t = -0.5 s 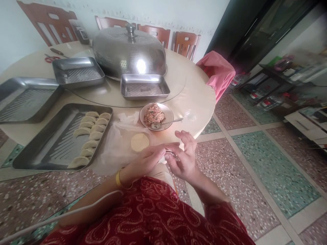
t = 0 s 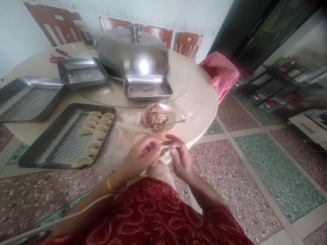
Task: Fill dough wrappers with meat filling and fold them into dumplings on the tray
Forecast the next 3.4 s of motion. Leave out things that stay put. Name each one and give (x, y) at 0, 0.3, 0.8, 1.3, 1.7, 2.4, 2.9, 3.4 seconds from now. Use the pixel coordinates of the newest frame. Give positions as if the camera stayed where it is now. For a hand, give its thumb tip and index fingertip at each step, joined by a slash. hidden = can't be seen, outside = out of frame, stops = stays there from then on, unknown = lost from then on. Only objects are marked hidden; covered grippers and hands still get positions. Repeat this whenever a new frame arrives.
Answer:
meat-filled dumpling wrapper: (163, 149) (157, 152) (150, 152) (152, 153) (153, 151) (144, 151) stops
left hand: (161, 149)/(161, 143) (153, 151)/(153, 152) (149, 148)/(149, 150) (149, 149)/(150, 150) (150, 148)/(152, 149) (142, 147)/(142, 148) (142, 147)/(145, 149) (144, 152)/(147, 149)
right hand: (172, 150)/(169, 148) (163, 151)/(160, 147) (154, 153)/(151, 153) (156, 149)/(152, 148) (155, 150)/(150, 145) (152, 150)/(146, 146) (148, 152)/(144, 150) (151, 150)/(146, 148)

